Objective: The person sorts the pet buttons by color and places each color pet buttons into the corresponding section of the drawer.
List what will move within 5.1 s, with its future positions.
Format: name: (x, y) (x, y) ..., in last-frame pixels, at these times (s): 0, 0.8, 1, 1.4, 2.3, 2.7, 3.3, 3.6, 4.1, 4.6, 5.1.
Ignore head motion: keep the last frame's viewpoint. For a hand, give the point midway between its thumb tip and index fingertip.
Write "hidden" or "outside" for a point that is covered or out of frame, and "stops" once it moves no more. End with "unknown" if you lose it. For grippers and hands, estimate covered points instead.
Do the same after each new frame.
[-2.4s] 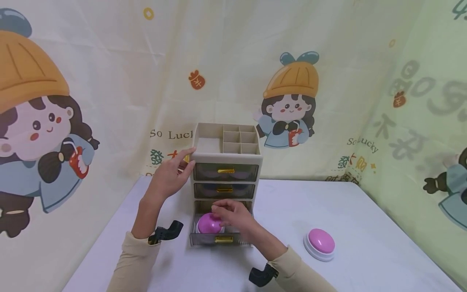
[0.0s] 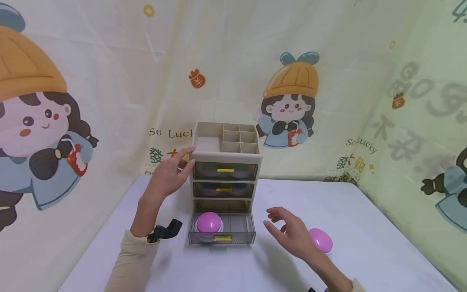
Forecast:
pink pet button with white base: (319, 243) (319, 243) (319, 243) (319, 243) (319, 243) (319, 243) (320, 243) (322, 241) (314, 240) (302, 246) (294, 240)
right hand: (266, 221) (298, 228) (300, 230) (306, 231) (314, 232) (310, 240) (312, 234) (314, 232) (306, 235) (294, 242) (285, 237)

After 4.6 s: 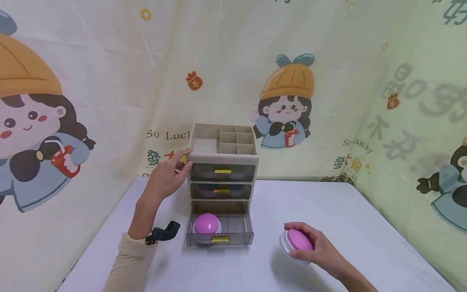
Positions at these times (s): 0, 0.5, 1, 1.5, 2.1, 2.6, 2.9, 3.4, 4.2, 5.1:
pink pet button with white base: (297, 244) (288, 237) (278, 231) (269, 224) (254, 219) (239, 215) (236, 213) (233, 216) (233, 220) (233, 220)
right hand: (290, 241) (280, 236) (270, 231) (259, 226) (244, 220) (232, 214) (228, 213) (224, 216) (229, 208) (235, 220)

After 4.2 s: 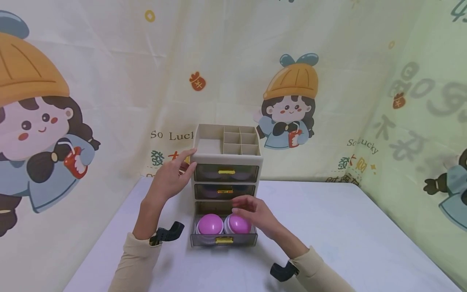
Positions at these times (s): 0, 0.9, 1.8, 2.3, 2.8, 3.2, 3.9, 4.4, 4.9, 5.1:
translucent drawer with gold handle: (224, 232) (224, 232) (224, 232) (224, 232) (224, 231) (224, 230) (224, 215) (224, 208) stops
right hand: (232, 208) (239, 221) (226, 254) (222, 252) (223, 248) (224, 245) (223, 224) (224, 214) (229, 212) (233, 216)

